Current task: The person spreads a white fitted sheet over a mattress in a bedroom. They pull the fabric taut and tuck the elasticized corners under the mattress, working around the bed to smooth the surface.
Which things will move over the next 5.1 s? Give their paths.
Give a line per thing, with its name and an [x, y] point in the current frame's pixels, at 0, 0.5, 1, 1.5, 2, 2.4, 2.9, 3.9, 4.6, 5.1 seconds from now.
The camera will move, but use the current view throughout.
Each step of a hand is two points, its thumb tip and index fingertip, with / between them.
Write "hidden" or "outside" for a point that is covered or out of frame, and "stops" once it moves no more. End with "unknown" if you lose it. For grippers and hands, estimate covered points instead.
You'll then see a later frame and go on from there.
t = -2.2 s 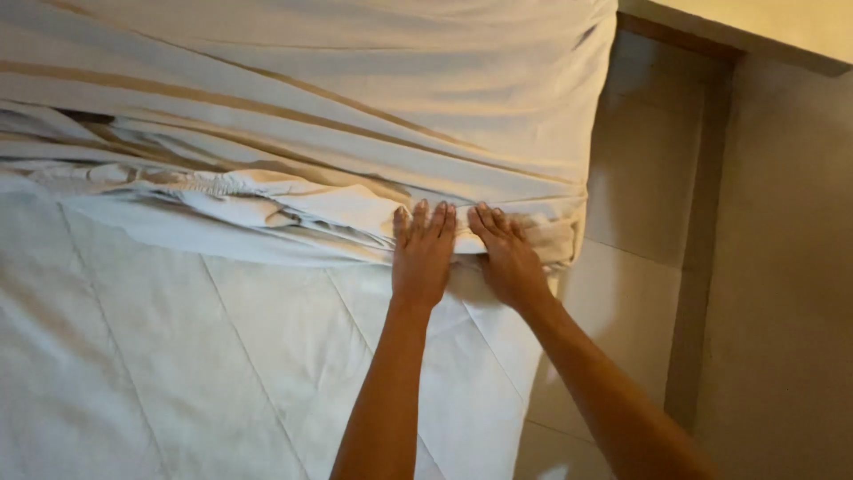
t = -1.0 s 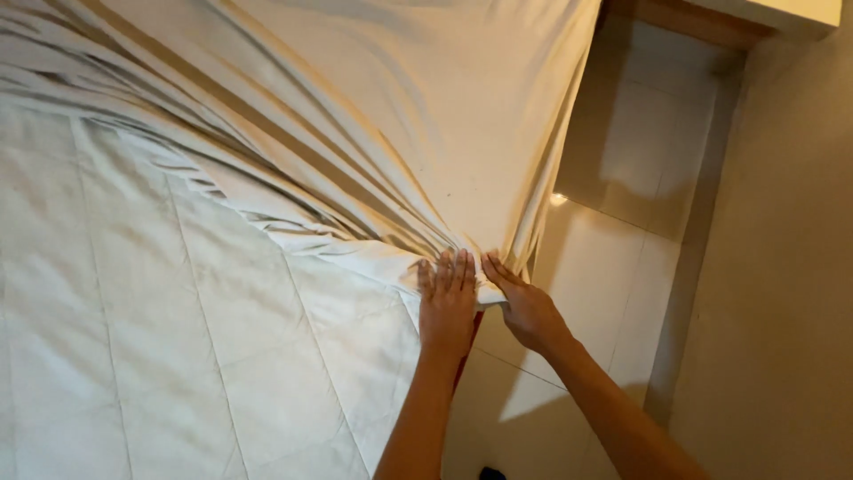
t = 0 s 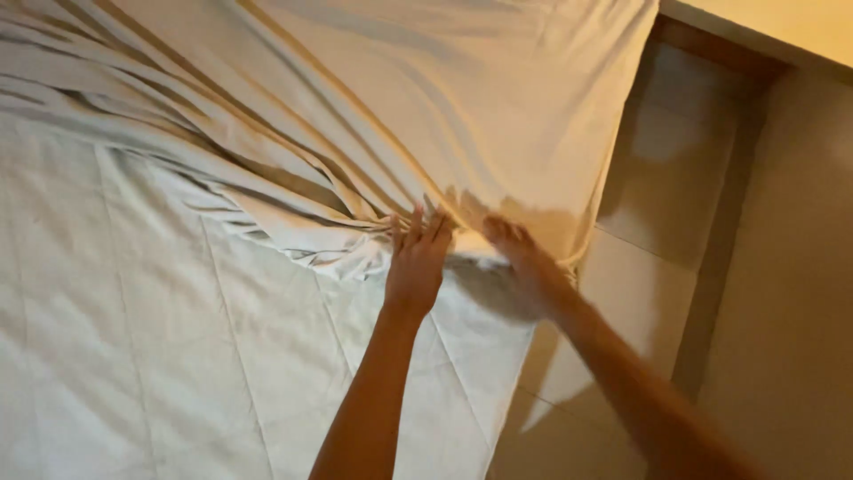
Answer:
white fitted sheet: [386, 120] [410, 134] [408, 133] [434, 159] [428, 192] [417, 184] [404, 173] [404, 206] [409, 234] [406, 228]
left hand: [433, 249]/[446, 214] [457, 207]/[450, 162] [448, 224]/[457, 185] [445, 272]/[454, 236] [443, 310]/[454, 271] [439, 322]/[453, 284] [458, 262]/[453, 208] [449, 330]/[458, 291] [415, 312]/[431, 267] [424, 304]/[388, 253]
right hand: [506, 263]/[483, 218] [461, 221]/[464, 167] [487, 218]/[468, 178] [485, 266]/[466, 231] [484, 306]/[464, 269] [487, 318]/[467, 286] [480, 244]/[474, 202] [485, 327]/[470, 294] [453, 314]/[463, 261] [443, 327]/[455, 264]

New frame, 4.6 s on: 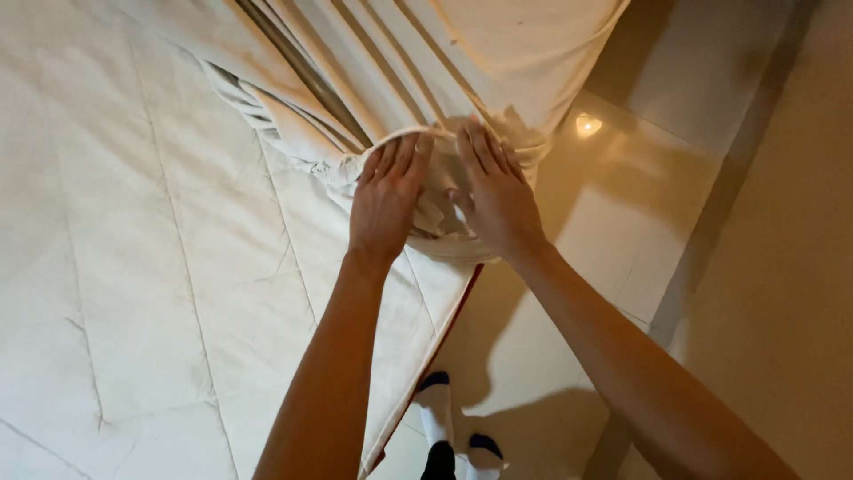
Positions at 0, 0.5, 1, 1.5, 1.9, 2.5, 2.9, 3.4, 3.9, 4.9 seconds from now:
white fitted sheet: [407, 93] [406, 95] [408, 90] [405, 104] [411, 132] [409, 104] [412, 103] [400, 127] [383, 112] outside
left hand: [410, 182]/[427, 130] [420, 178]/[385, 113] [406, 181]/[412, 143] [417, 285]/[429, 268] [466, 370]/[473, 354] [393, 276]/[404, 223] [400, 281]/[405, 244] [408, 376]/[408, 335] [430, 441]/[411, 391] [285, 466]/[243, 393]
right hand: [447, 187]/[461, 128] [438, 206]/[454, 136] [437, 184]/[445, 137] [467, 265]/[446, 232] [505, 341]/[488, 322] [406, 295]/[419, 236] [424, 294]/[419, 247] [442, 385]/[417, 338] [442, 438]/[421, 389] outside/[397, 376]

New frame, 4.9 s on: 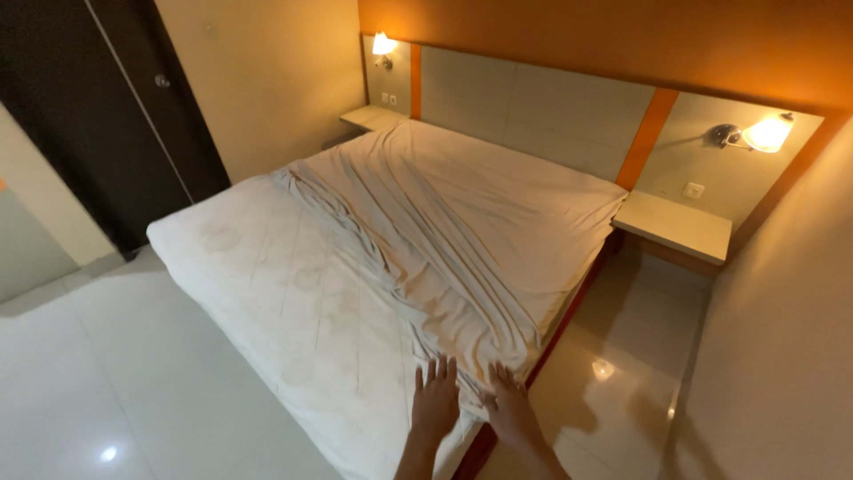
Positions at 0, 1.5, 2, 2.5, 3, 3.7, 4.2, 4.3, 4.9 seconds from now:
white fitted sheet: [460, 227] [460, 227] [460, 227] [460, 227] [449, 266] [459, 257] [472, 265] [474, 270] [484, 286]
left hand: [455, 390]/[450, 360] [386, 288]/[392, 265] [392, 277]/[401, 258] [414, 277]/[425, 262] [429, 290]/[441, 279] [424, 286]/[436, 277] [435, 285]/[440, 277] [445, 287]/[450, 278] [493, 300]/[499, 281]
right hand: [481, 391]/[493, 364] [412, 280]/[427, 263] [419, 279]/[435, 265] [424, 286]/[443, 277] [448, 292]/[455, 280] [449, 290]/[450, 278] [451, 293]/[455, 286] [464, 301]/[470, 290] [496, 301]/[512, 283]

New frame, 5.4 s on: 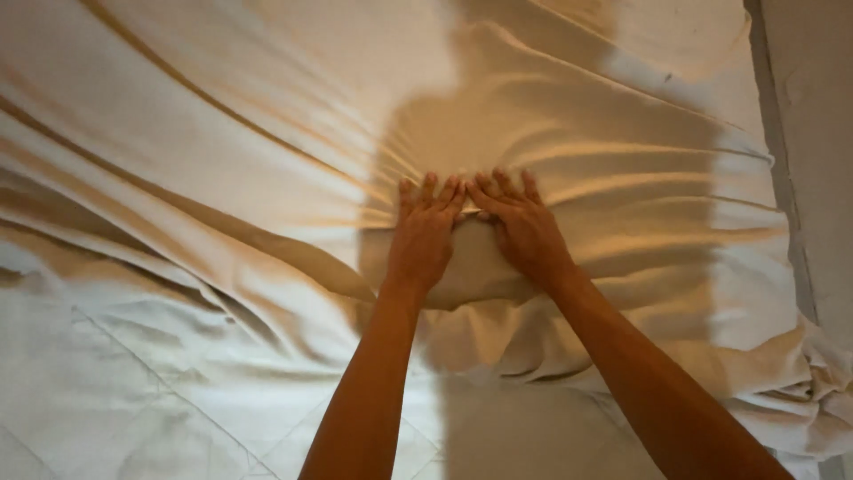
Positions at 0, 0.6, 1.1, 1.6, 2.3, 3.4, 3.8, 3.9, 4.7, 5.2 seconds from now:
white fitted sheet: [413, 167] [456, 187] [459, 190] [444, 197] [407, 210] [418, 225] [408, 209] [403, 203] [380, 180] [412, 210]
left hand: [456, 215]/[462, 185] [472, 241]/[474, 203] [531, 242]/[538, 202] [523, 268]/[536, 232] [522, 240]/[528, 204] [542, 227]/[558, 186] [559, 240]/[573, 199] [563, 238]/[575, 203] [518, 312]/[522, 265] [473, 310]/[479, 259]
right hand: [496, 214]/[471, 183] [509, 252]/[501, 213] [568, 254]/[580, 194] [587, 273]/[559, 226] [558, 251]/[581, 189] [561, 242]/[598, 168] [586, 234]/[581, 188] [592, 240]/[583, 196] [555, 309]/[573, 255] [510, 325]/[516, 261]

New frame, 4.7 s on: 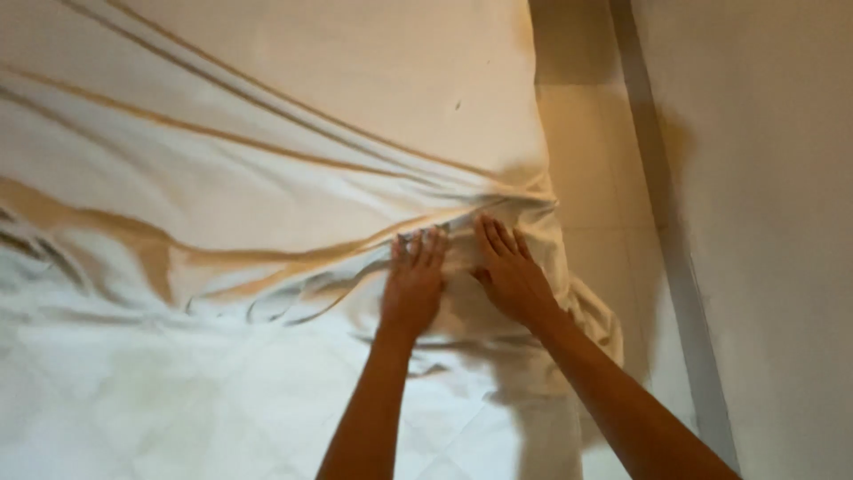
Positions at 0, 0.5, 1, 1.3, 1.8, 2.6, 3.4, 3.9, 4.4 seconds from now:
white fitted sheet: [313, 160] [345, 189] [362, 213] [375, 210] [390, 229] [337, 179] outside stops
left hand: [446, 276]/[444, 232] [407, 277]/[407, 230] [409, 278]/[416, 248] [412, 288]/[424, 266] [412, 287]/[422, 251] [413, 373]/[421, 331] outside outside outside
right hand: [474, 268]/[483, 218] [437, 286]/[436, 227] [454, 261]/[437, 237] [457, 280]/[444, 255] [447, 301]/[442, 258] [447, 394]/[439, 342] outside/[296, 436] outside outside

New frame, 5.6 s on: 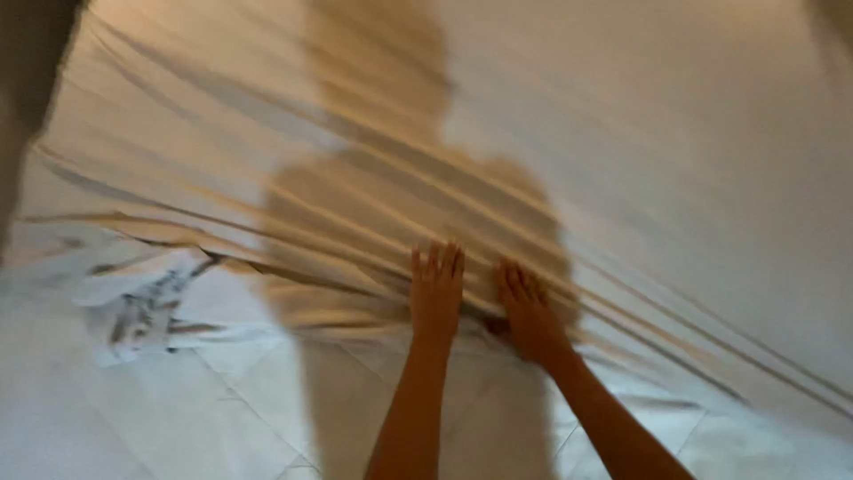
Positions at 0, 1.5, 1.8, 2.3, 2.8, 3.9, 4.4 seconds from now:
white fitted sheet: [453, 173] [417, 195] [372, 208] [290, 241] [282, 238] [202, 283] [224, 280]
left hand: [447, 285]/[458, 249] [399, 293]/[412, 264] [369, 302]/[364, 268] [198, 303]/[207, 285] [234, 287]/[240, 252] [125, 352]/[150, 327] [141, 362]/[152, 328]
right hand: [488, 325]/[497, 269] [465, 302]/[441, 273] [405, 315]/[409, 275] [250, 324]/[250, 291] [269, 323]/[272, 271] [188, 370]/[167, 325] [200, 369]/[206, 333]

